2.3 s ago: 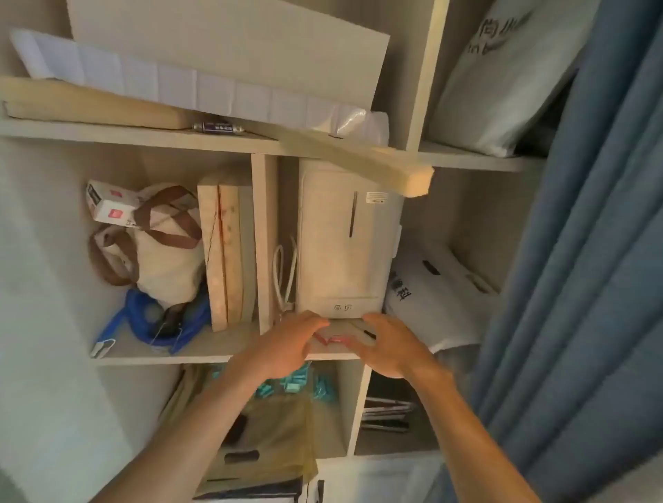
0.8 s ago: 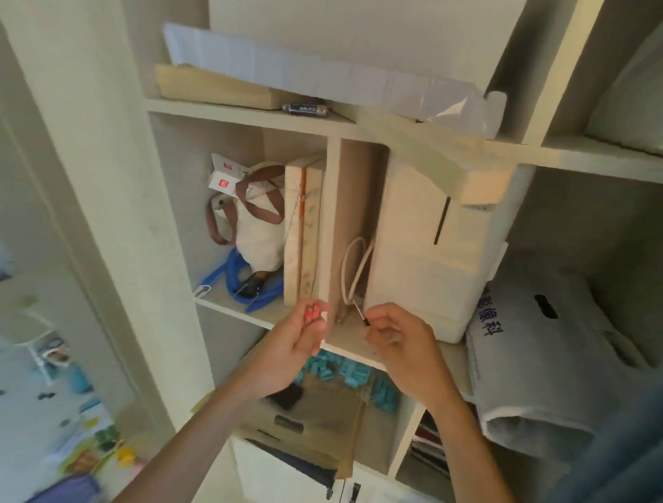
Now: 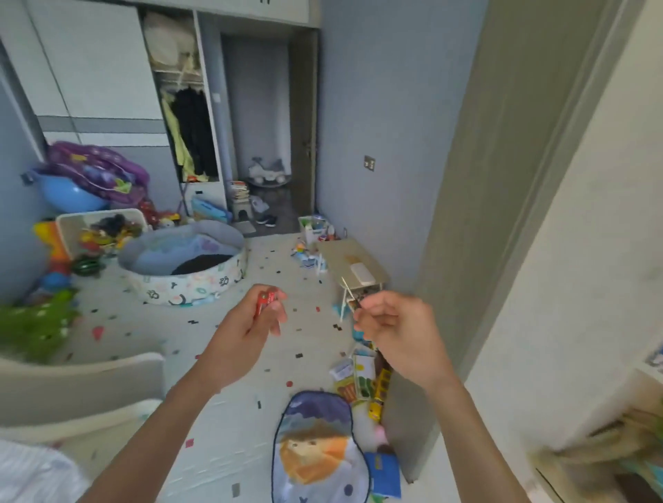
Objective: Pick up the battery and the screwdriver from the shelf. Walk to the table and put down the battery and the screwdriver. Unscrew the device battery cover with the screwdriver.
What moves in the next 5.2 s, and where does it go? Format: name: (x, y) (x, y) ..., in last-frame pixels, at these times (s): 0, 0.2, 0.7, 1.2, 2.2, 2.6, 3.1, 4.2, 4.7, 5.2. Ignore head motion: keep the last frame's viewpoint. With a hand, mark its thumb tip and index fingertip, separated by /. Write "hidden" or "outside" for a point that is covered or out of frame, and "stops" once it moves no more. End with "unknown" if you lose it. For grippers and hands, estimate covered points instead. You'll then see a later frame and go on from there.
small black-handled screwdriver: (355, 301) (278, 269) (240, 203) (225, 167) (292, 144) (342, 156) (357, 179) (355, 261) (357, 262) (358, 268)
red AA battery: (261, 302) (197, 273) (188, 204) (193, 166) (279, 139) (334, 148) (352, 171) (342, 262) stops
red AA battery: (270, 299) (206, 270) (194, 202) (197, 165) (281, 139) (335, 148) (353, 171) (340, 263) stops
left hand: (273, 301)/(284, 300) (212, 273)/(222, 272) (195, 205)/(204, 206) (199, 166)/(204, 170) (281, 141)/(284, 142) (336, 150)/(337, 152) (353, 172)/(355, 175) (339, 264)/(343, 264) (342, 261)/(348, 260) (347, 270)/(360, 266)
right hand: (360, 315)/(360, 314) (284, 284)/(282, 280) (243, 214)/(243, 211) (228, 176)/(228, 173) (293, 150)/(294, 148) (341, 160)/(341, 159) (355, 181)/(355, 181) (353, 264)/(353, 263) (357, 264)/(357, 263) (359, 268)/(359, 267)

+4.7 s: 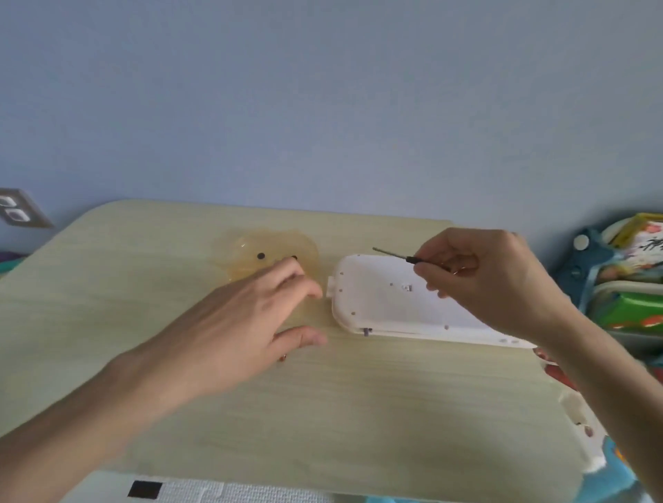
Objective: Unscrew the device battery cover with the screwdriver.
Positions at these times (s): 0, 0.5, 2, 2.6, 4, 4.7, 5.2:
small black-handled screwdriver: (406, 258) (450, 286) (412, 328) (422, 336) (425, 272) (410, 295) (410, 295)
white plastic battery cover: (432, 291) (432, 291) (432, 291) (432, 291) (432, 291) (432, 291) (430, 330)
left hand: (330, 337)/(322, 297) (397, 353)/(390, 266) (386, 410)/(378, 299) (387, 409)/(379, 302) (386, 407)/(386, 295) stops
right hand: (423, 266)/(422, 266) (469, 278)/(458, 272) (413, 272)/(423, 294) (418, 287)/(425, 291) (431, 261)/(430, 268) (412, 303)/(399, 297) (416, 338)/(396, 338)

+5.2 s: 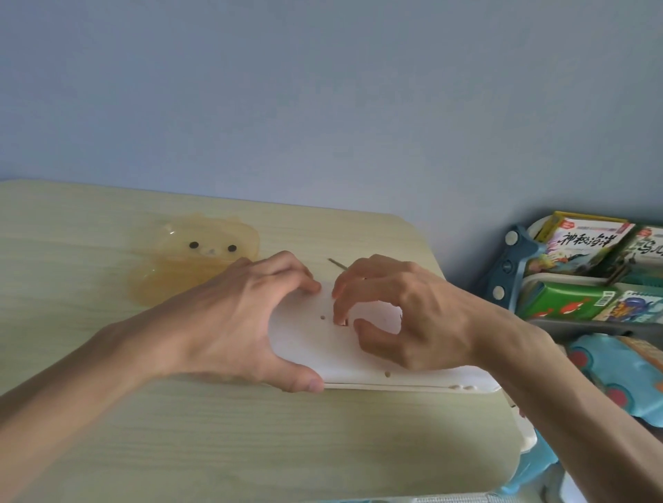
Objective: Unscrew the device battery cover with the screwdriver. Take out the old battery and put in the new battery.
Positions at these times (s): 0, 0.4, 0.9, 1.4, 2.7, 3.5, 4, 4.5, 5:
dark blue AA battery: hidden hidden (376, 320) (376, 320) (379, 322) (232, 258) (231, 283) (226, 272) (226, 272)
white plastic battery cover: (375, 320) (372, 313) (403, 241) (393, 267) stops
left hand: (324, 398)/(328, 287) (319, 395)/(326, 288) (321, 401)/(330, 287) (319, 400)/(325, 287) (406, 343)/(405, 328) (236, 267)/(246, 250) (234, 287)/(237, 275) (402, 350)/(403, 332) (411, 353)/(399, 340)
right hand: (359, 325)/(339, 326) (358, 329)/(347, 311) (398, 257)/(393, 232) (388, 280)/(384, 257) (410, 390)/(379, 317) (421, 396)/(380, 291) (422, 393)/(376, 286) (408, 390)/(371, 299) (407, 390)/(386, 332)

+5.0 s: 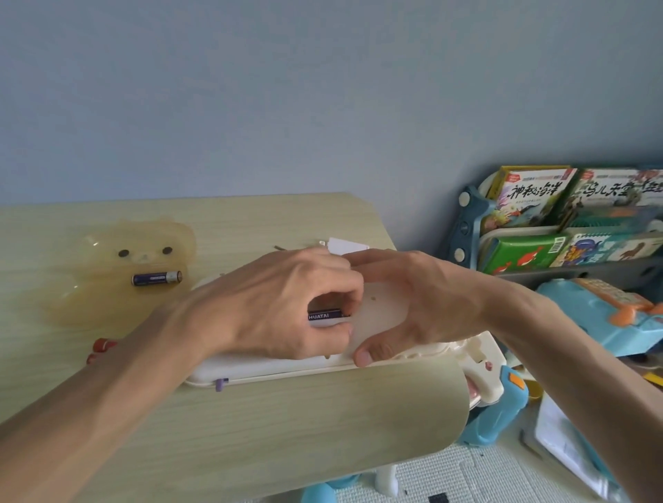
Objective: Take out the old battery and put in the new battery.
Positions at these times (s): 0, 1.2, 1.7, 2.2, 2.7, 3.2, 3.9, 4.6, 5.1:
red AA battery: (105, 345) (105, 345) (105, 345) (142, 331) (165, 323) (264, 283) (347, 286) (336, 301) (330, 301)
dark blue AA battery: (324, 314) hidden hidden (146, 283) stops

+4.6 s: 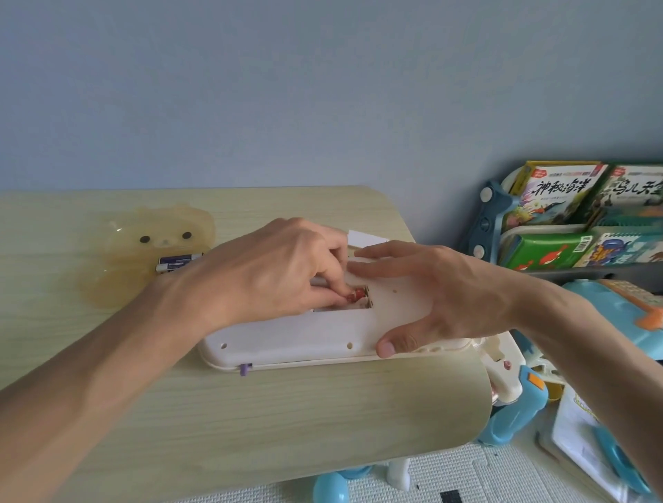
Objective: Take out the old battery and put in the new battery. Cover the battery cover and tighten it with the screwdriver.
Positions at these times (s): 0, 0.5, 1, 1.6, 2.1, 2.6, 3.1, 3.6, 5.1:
red AA battery: (122, 342) (122, 342) (230, 314) (326, 289) (349, 304) (356, 304) (341, 305) (341, 305) hidden
white plastic battery cover: (366, 240) (366, 240) (366, 240) (366, 240) (366, 240) (366, 240) (366, 240) (372, 233) (338, 294)
left hand: (357, 296)/(355, 298) (172, 295)/(177, 293) (186, 313)/(178, 316) (313, 292)/(318, 282) (333, 308)/(333, 302) (352, 300)/(350, 302) (296, 358)/(309, 285) (288, 364)/(310, 283) (291, 355)/(317, 280)
right hand: (377, 354)/(342, 262) (381, 361)/(340, 266) (394, 354)/(353, 266) (380, 357)/(342, 260) (381, 357)/(343, 263) (376, 354)/(343, 261) (374, 236)/(367, 217) (369, 245)/(366, 227) (348, 307)/(344, 292)

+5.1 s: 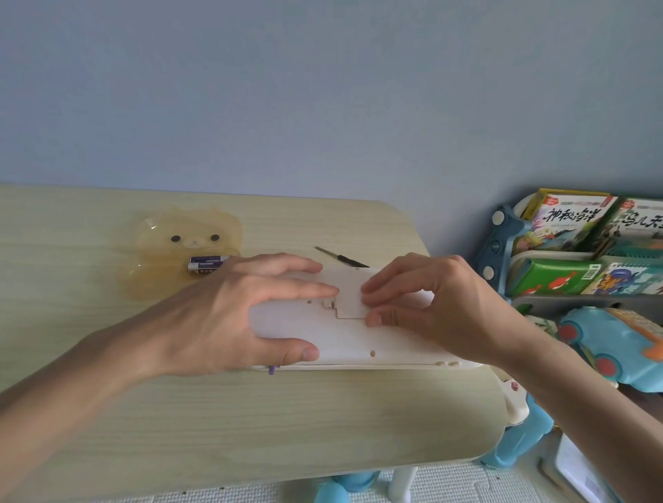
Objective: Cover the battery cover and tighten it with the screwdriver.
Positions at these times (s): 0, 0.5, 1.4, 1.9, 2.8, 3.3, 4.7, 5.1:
small black-handled screwdriver: (342, 258) (342, 258) (349, 221) (358, 276) (338, 276) (347, 274) (357, 281) (336, 252)
left hand: (319, 356)/(343, 288) (315, 362)/(343, 303) (289, 373)/(307, 276) (290, 371)/(306, 275) stops
right hand: (369, 315)/(365, 302) (367, 313)/(364, 301) (374, 228)/(375, 231) (385, 250)/(371, 248) (334, 238)/(368, 274) (374, 243)/(361, 263) (363, 252)/(385, 270) (349, 242)/(350, 247)

